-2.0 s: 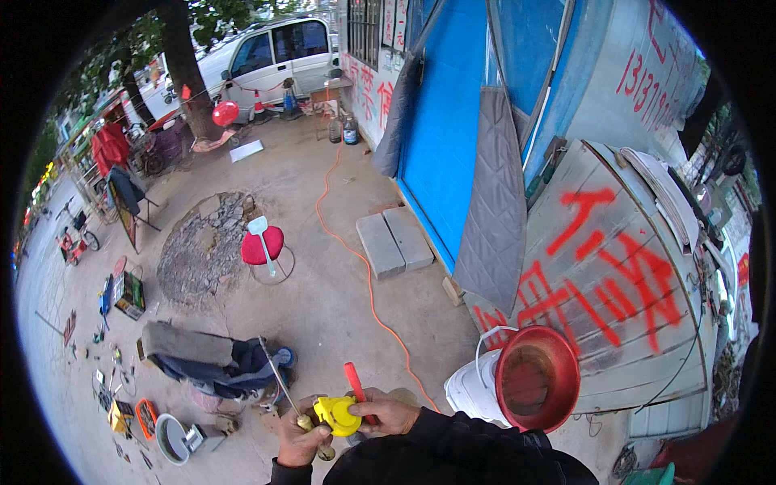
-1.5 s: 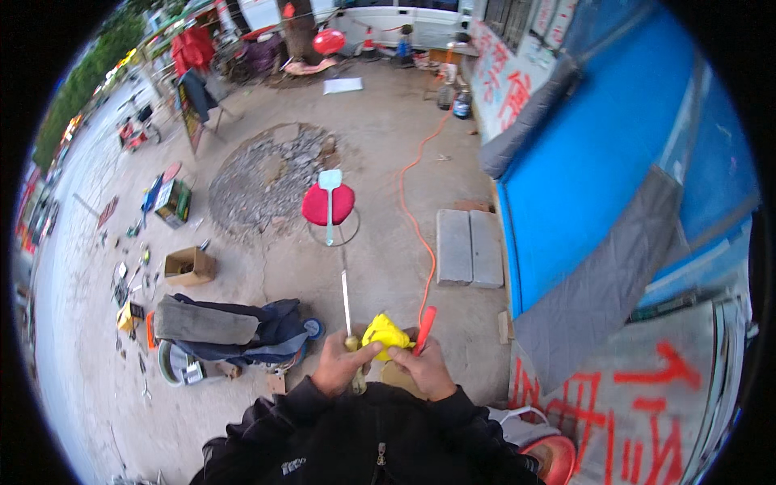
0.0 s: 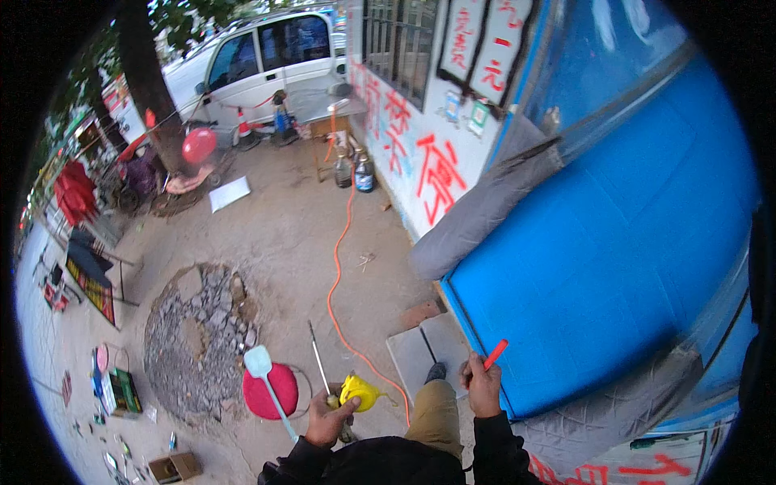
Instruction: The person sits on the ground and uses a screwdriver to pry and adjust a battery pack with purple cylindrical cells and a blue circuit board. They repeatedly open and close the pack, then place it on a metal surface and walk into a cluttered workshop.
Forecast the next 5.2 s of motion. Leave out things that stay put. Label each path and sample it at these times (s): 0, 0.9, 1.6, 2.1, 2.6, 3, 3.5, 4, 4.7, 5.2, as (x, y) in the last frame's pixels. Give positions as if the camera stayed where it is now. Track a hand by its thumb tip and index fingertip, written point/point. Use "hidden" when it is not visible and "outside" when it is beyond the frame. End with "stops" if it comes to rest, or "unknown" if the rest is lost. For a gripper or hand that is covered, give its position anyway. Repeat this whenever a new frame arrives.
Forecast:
yellow tape measure: (358, 393) (533, 263) (564, 222) (565, 175) (531, 152) (517, 187) (553, 177) (523, 154) (555, 146) (565, 148)
long screwdriver: (321, 367) (530, 244) (581, 217) (575, 161) (524, 142) (524, 198) (536, 155) (540, 146) (543, 137) (554, 137)
red marker pen: (495, 355) (556, 189) (560, 179) (562, 173) (596, 167) (644, 208) (662, 239) (672, 273) (697, 297) (698, 310)
blue door: (606, 273) (637, 184) (636, 194) (657, 202) (648, 252) (652, 226) (681, 234) (705, 279) (652, 300) (650, 311)
clear door curtain with gray quilted bottom: (497, 194) (497, 194) (497, 194) (534, 165) (482, 115) (487, 152) (513, 165) stops
left hand: (359, 399)/(350, 392) (537, 276)/(534, 259) (560, 231)/(562, 214) (563, 184)/(560, 165) (523, 158)/(527, 127) (511, 195)/(516, 170) (557, 178)/(550, 180) (528, 148)/(522, 153) (556, 145)/(548, 146) (567, 147)/(560, 149)
right hand: (475, 354)/(469, 372) (538, 188)/(542, 179) (546, 187)/(533, 185) (556, 167)/(555, 178) (592, 170)/(593, 180) (636, 205)/(637, 205) (654, 237)/(656, 242) (669, 276)/(671, 280) (693, 297)/(697, 298) (696, 310)/(699, 314)

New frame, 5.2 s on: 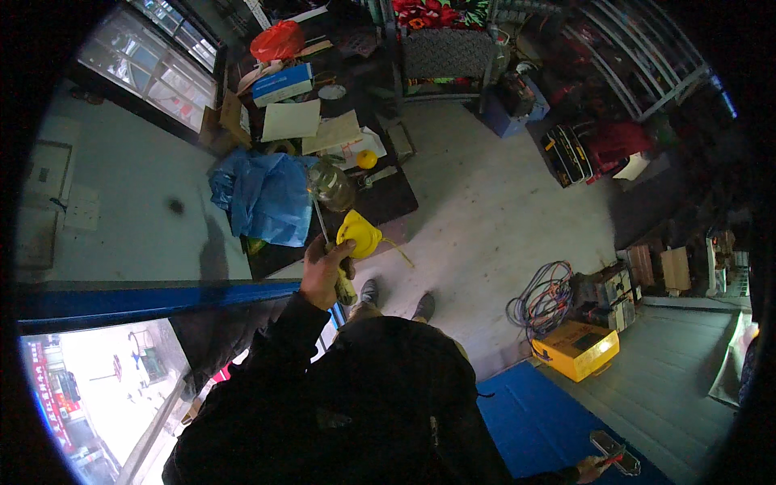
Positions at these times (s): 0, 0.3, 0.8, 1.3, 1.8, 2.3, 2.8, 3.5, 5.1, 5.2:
yellow tape measure: (358, 234) (362, 240) (383, 259) (349, 286) (303, 278) (312, 266) (331, 305) (334, 344) (337, 298) (336, 291)
long screwdriver: (323, 224) (325, 223) (347, 232) (317, 253) (271, 265) (270, 257) (283, 308) (282, 349) (285, 289) (287, 281)
red marker pen: (614, 460) (607, 465) (507, 286) (372, 267) (391, 219) (389, 185) (405, 219) (403, 159) (456, 151) (462, 137)
blue door: (540, 427) (540, 425) (568, 422) hidden hidden hidden hidden hidden hidden hidden
dark wooden desk drawer: hidden hidden hidden hidden hidden hidden hidden (400, 168) (423, 163) (419, 151)
left hand: (351, 243)/(347, 237) (357, 249)/(353, 245) (378, 266)/(373, 260) (344, 293)/(338, 284) (297, 287)/(295, 277) (310, 269)/(302, 269) (332, 311)/(321, 314) (331, 349)/(321, 351) (333, 299)/(323, 305) (333, 292)/(322, 296)
right hand: (608, 460)/(613, 462) (600, 460)/(605, 465) (486, 295)/(481, 286) (358, 295)/(352, 285) (368, 234)/(375, 243) (389, 194)/(390, 202) (400, 218)/(406, 226) (400, 167)/(396, 172) (447, 158)/(452, 164) (455, 145)/(460, 151)

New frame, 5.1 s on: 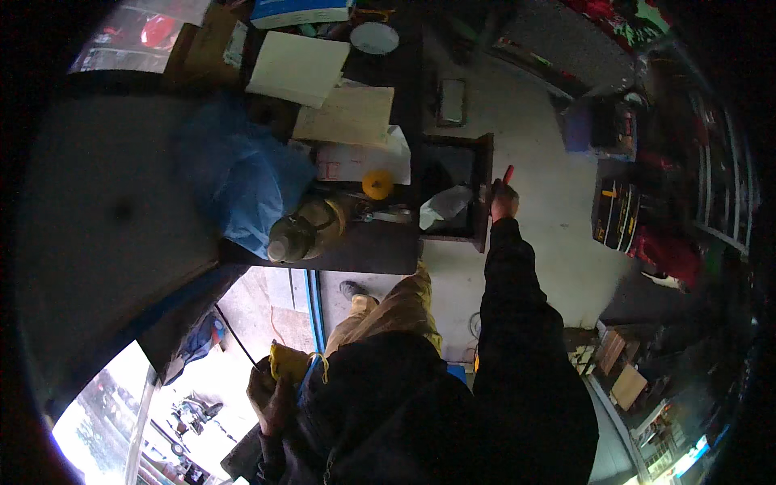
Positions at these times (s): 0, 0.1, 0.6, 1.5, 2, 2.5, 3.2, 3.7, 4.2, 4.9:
yellow tape measure: (289, 364) (289, 359) (285, 365) (294, 376) (296, 372) (297, 371) (303, 368) (300, 366) (301, 364) (314, 358)
long screwdriver: (240, 343) (242, 338) (239, 349) (248, 357) (250, 353) (250, 352) (259, 349) (253, 346) (254, 342) (272, 336)
red marker pen: (507, 177) (523, 176) hidden hidden hidden hidden hidden hidden hidden hidden
dark wooden desk drawer: (456, 190) (456, 192) (456, 192) (456, 192) (456, 192) (456, 192) (456, 192) (456, 192) (456, 192) (431, 188)
small clear plastic bag: (444, 205) (444, 205) (444, 205) (444, 205) (444, 205) (444, 205) (437, 219) (441, 230) (453, 217) hidden
left hand: (283, 374)/(275, 361) (284, 370)/(275, 354) (282, 378)/(273, 362) (291, 387)/(283, 371) (295, 385)/(284, 367) (295, 382)/(286, 367) (301, 382)/(290, 367) (297, 380)/(289, 362) (297, 376)/(287, 360) (313, 372)/(302, 353)
right hand: (492, 179)/(494, 187) (509, 183)/(510, 190) (388, 213)/(392, 203) (360, 198)/(368, 192) (494, 208)/(501, 204) (489, 212)/(497, 208) (440, 226)/(438, 208) (435, 232)/(435, 224) (462, 229)/(469, 215) (444, 197)/(442, 200)

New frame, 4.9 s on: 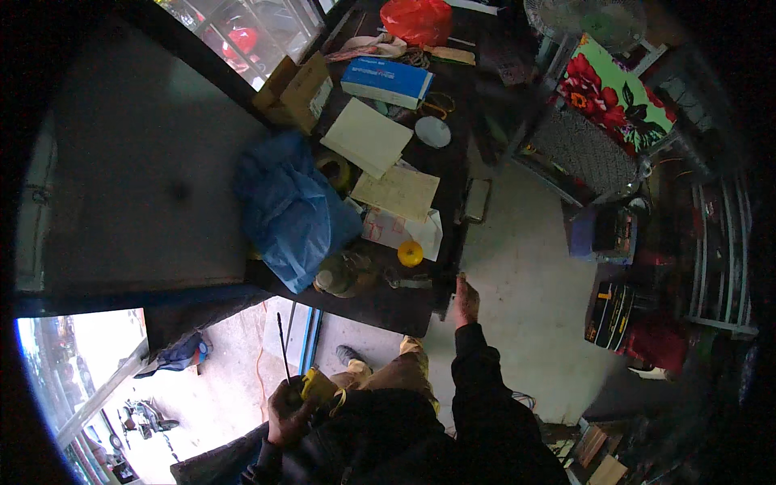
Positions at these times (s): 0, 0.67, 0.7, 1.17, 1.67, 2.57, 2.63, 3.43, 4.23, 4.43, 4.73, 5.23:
yellow tape measure: (319, 387) (322, 388) (323, 387) (324, 390) (368, 428) (493, 423) (498, 418) (504, 398) (498, 385) (529, 404) (561, 431) (582, 433)
long screwdriver: (285, 356) (287, 355) (289, 354) (300, 353) (359, 403) (442, 395) (427, 379) hidden hidden hidden hidden (609, 409)
left hand: (315, 399)/(307, 381) (318, 399)/(309, 382) (319, 399)/(310, 381) (318, 404)/(316, 382) (353, 442)/(357, 422) (453, 433)/(454, 417) (426, 416)/(428, 404) (311, 197)/(310, 199) (343, 223)/(340, 212) (426, 281)/(423, 266) (521, 364)/(522, 348) (589, 434)/(591, 416)
right hand: (458, 279)/(456, 282) (469, 285)/(453, 292) (472, 287)/(455, 294) (483, 345)/(467, 348) (397, 439)/(398, 428) (482, 436)/(486, 415) (491, 428)/(496, 407) (505, 402)/(506, 392) (490, 398)/(495, 376) (525, 414)/(524, 393) (558, 441)/(559, 420) (577, 442)/(580, 424)

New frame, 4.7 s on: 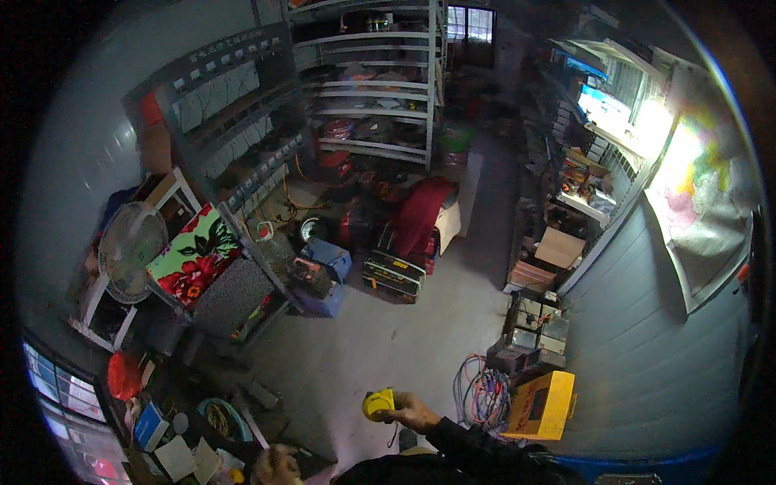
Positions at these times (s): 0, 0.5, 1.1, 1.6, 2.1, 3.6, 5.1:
yellow tape measure: (380, 405) (406, 372) (430, 240) (471, 189) (480, 164) (483, 102) (465, 88)
long screwdriver: hidden (388, 340) (419, 217) (459, 175) (466, 154) (475, 99) (457, 89)
left hand: (288, 436)/(283, 429) (402, 367)/(393, 360) (431, 236)/(424, 240) (472, 185)/(467, 190) (475, 158)/(472, 163) (482, 100)/(480, 103) (468, 87)/(465, 89)
right hand: (378, 414)/(374, 402) (408, 382)/(402, 371) (446, 248)/(441, 254) (488, 184)/(486, 189) (494, 144)/(493, 152) (493, 101)/(494, 103) (456, 84)/(454, 86)

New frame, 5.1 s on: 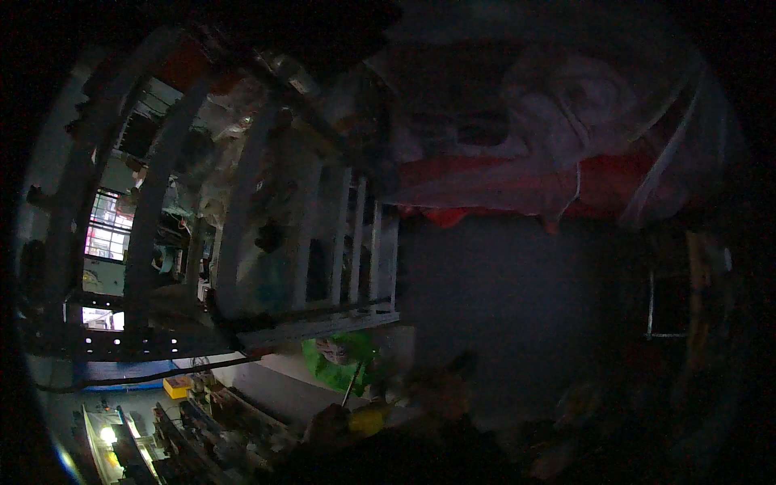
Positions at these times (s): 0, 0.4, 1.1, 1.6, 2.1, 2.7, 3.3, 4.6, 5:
yellow tape measure: (367, 418) (380, 427) (302, 462) (274, 467) (220, 424) (190, 383) (167, 363) (158, 343) (156, 341)
long screwdriver: (349, 388) (365, 403) (285, 440) (259, 454) (221, 434) (192, 416) (173, 405) (168, 387) (167, 386)
left hand: (361, 430)/(350, 414) (372, 442)/(362, 429) (302, 472)/(296, 462) (276, 474)/(269, 466) (218, 437)/(223, 437) (191, 418)/(198, 419) (172, 406)/(176, 407) (163, 386)/(166, 386) (163, 383)/(165, 385)
right hand: (415, 388)/(415, 380) (420, 397)/(420, 388) (333, 442)/(332, 434) (277, 470)/(275, 464) (220, 428)/(222, 423) (186, 387)/(193, 381) (164, 363)/(170, 364) (157, 345)/(162, 346) (155, 341)/(159, 342)

